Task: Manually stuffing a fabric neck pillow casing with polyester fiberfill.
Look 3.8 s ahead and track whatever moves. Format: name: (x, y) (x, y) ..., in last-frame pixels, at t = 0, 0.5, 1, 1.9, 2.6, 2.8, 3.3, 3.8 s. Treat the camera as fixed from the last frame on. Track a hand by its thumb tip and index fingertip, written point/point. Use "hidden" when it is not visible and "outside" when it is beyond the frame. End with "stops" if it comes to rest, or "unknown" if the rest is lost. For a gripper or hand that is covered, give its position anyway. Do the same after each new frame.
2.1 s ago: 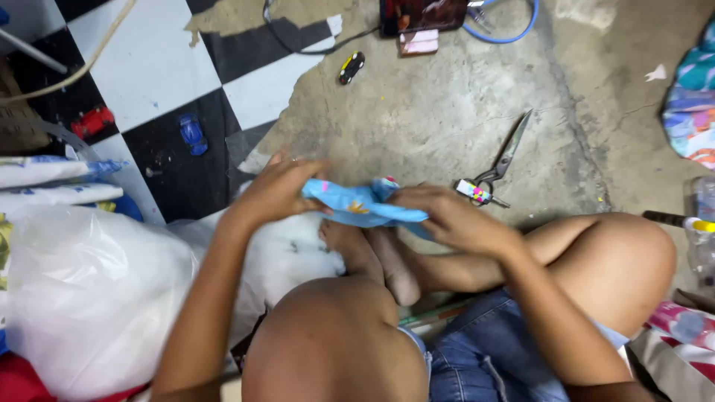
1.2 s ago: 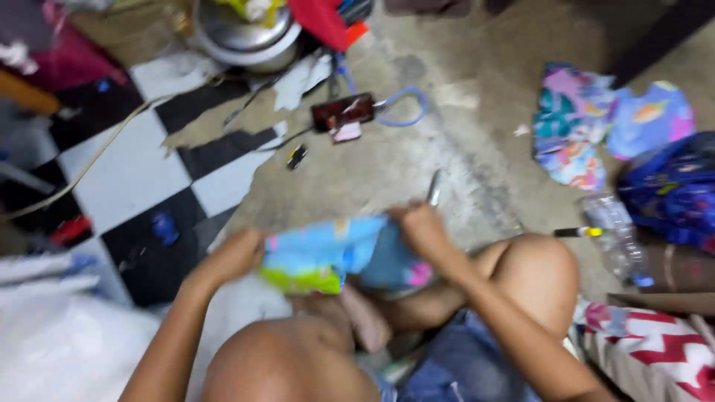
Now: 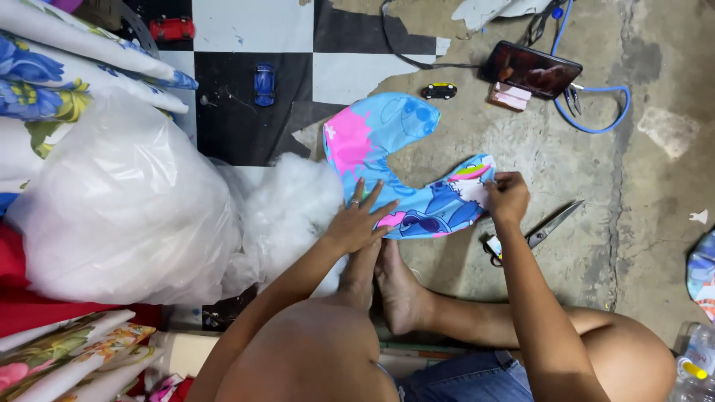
blue cartoon-print neck pillow casing: (385, 168) (388, 170) (439, 160) (440, 151) stops
handful of white fiberfill: hidden hidden hidden (328, 199) (343, 218) (351, 225) (511, 188) (484, 202)
left hand: (390, 229)/(397, 203) (390, 243)/(398, 221) (354, 161)/(350, 144) (310, 165)/(312, 148) (345, 251)/(334, 208) (335, 254)/(321, 221) (348, 203)/(341, 184) (408, 194)/(404, 190)
right hand: (488, 183)/(496, 180) (443, 114)/(451, 119) (523, 175)/(538, 177) (337, 226)/(345, 196) (344, 235)/(349, 219) (352, 228)/(352, 216) (509, 192)/(531, 178) (472, 235)/(494, 216)

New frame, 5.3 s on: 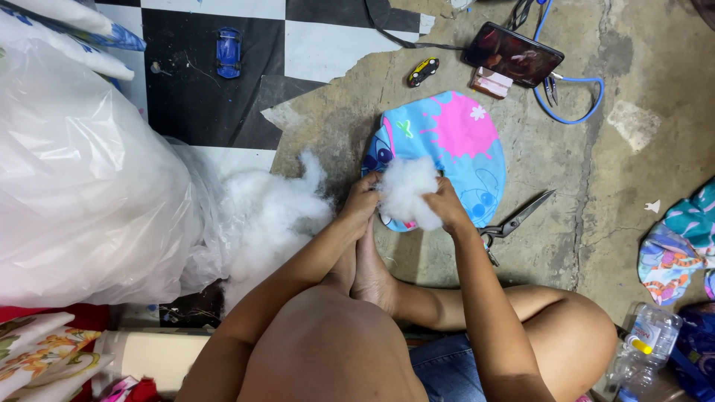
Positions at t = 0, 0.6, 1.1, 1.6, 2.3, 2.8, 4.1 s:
handful of white fiberfill: (409, 192) (400, 210) (396, 217) (387, 194) (407, 194) (398, 198) (397, 204)
left hand: (385, 198)/(395, 181) (386, 196)/(391, 182) (400, 192)/(397, 195) (377, 176)/(379, 170) (392, 182)/(393, 187) (384, 180)/(387, 183) (388, 198)/(397, 178)
right hand: (417, 196)/(414, 187) (400, 176)/(409, 177) (410, 199)/(417, 181) (390, 215)/(393, 176) (410, 192)/(423, 163) (401, 189)/(418, 169) (400, 186)/(414, 185)

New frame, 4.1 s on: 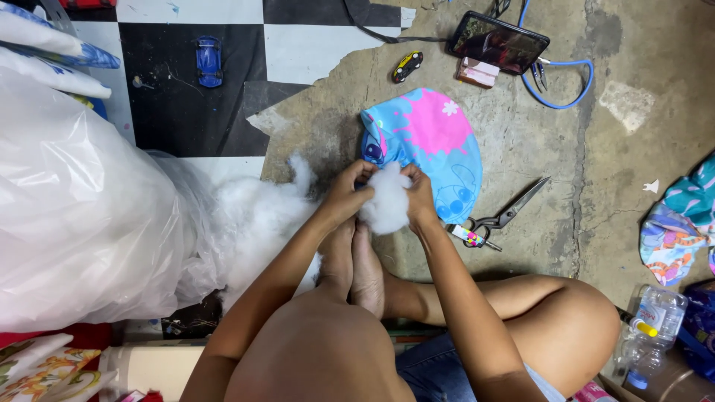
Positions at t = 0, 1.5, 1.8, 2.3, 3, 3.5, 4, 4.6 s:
blue cartoon-print neck pillow casing: (425, 143) (429, 151) (431, 152) (423, 153) (417, 169) (410, 176) (405, 192) (414, 205)
handful of white fiberfill: (385, 199) (388, 190) (390, 192) (402, 188) hidden hidden hidden hidden
left hand: (374, 194)/(382, 172) (376, 184)/(369, 175) (380, 202)/(373, 185) (394, 217)/(386, 200) (379, 202)/(360, 177) (356, 180)/(341, 183) (380, 200)/(378, 181) (374, 207)/(410, 178)
right hand: (387, 180)/(401, 178) (392, 187)/(398, 176) (395, 184)/(402, 174) (403, 179)/(404, 175) (390, 195)/(377, 173) (384, 186)/(394, 167) (406, 169)/(403, 163) (403, 190)/(413, 169)

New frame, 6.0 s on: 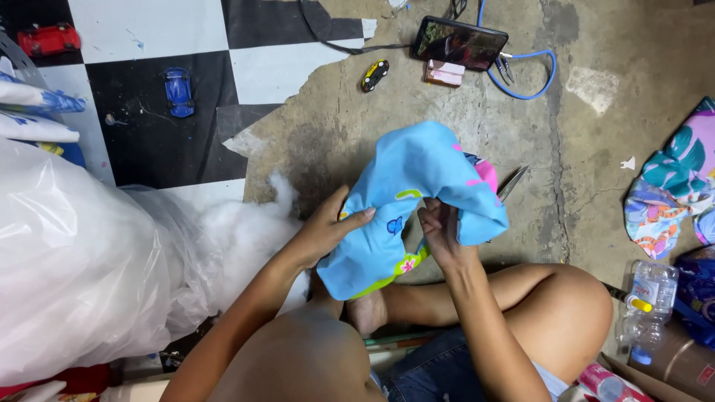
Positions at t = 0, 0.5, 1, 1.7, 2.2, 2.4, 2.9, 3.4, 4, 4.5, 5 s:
blue cartoon-print neck pillow casing: (411, 195) (400, 207) (394, 231) (379, 238) (402, 207) (409, 204) (394, 211) (398, 182) (381, 199) (394, 176) (392, 178)
left hand: (371, 217)/(371, 201) (377, 202)/(365, 183) (391, 202)/(389, 178) (371, 207)/(376, 200) (356, 174)/(360, 170) (354, 196)/(354, 183) (384, 186)/(385, 176) (371, 181)/(360, 170) (353, 155)/(354, 164) (372, 183)/(349, 164) (371, 182)/(350, 163)
right hand: (453, 191)/(450, 187) (389, 232)/(400, 227) (373, 205)/(385, 196) (341, 241)/(364, 207) (356, 221)/(379, 205) (383, 193)/(392, 221) (360, 238)/(365, 205) (364, 205)/(387, 217) (347, 243)/(344, 225) (347, 221)/(373, 224) (369, 220)/(376, 205)

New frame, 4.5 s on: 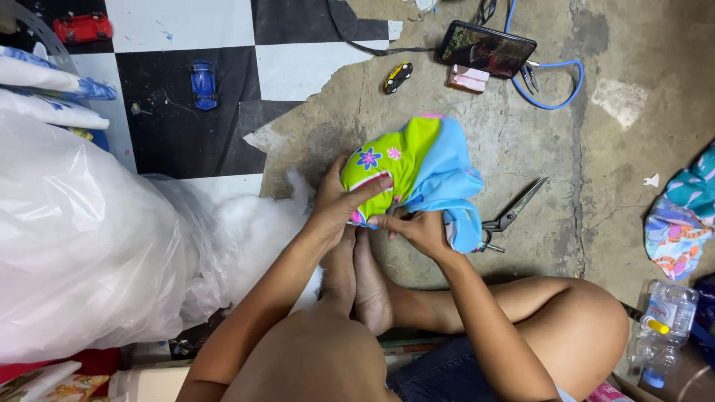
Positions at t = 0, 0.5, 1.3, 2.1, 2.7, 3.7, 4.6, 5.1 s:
blue cartoon-print neck pillow casing: (416, 176) (412, 178) (396, 195) (411, 179) (408, 175) (429, 169) (403, 177) (376, 205)
left hand: (394, 182)/(370, 162) (393, 181)/(372, 161) (368, 159)/(367, 182) (402, 201)/(385, 178) (377, 153)/(374, 174) (401, 192)/(382, 153) (365, 166)/(374, 170) (345, 146)/(359, 142)
right hand: (365, 218)/(390, 224) (385, 219)/(392, 205) (356, 234)/(362, 216) (375, 225)/(384, 218) (373, 217)/(383, 206) (404, 187)/(409, 204) (384, 191)/(386, 208) (362, 226)/(370, 236)

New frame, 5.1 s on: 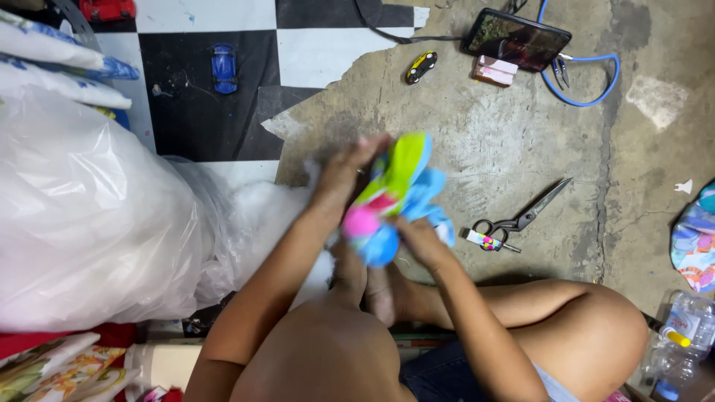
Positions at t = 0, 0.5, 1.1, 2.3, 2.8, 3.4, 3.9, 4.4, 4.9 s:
blue cartoon-print neck pillow casing: (397, 199) (421, 169) (414, 189) (433, 162) (418, 174) (421, 165) (417, 162) (421, 158) (423, 165)
left hand: (370, 137)/(384, 134) (385, 153)/(381, 173) (390, 165)/(383, 186) (393, 181)/(381, 169) (388, 179)/(376, 185) (387, 167)/(382, 168) (387, 173)/(373, 168) (396, 192)/(392, 160) (393, 193)/(388, 157)
right hand: (381, 219)/(388, 230) (418, 179)/(424, 194) (398, 217)/(396, 211) (416, 186)/(421, 199) (393, 210)/(401, 197) (392, 191)/(407, 201) (389, 181)/(406, 209) (390, 177)/(396, 195) (416, 208)/(425, 191)

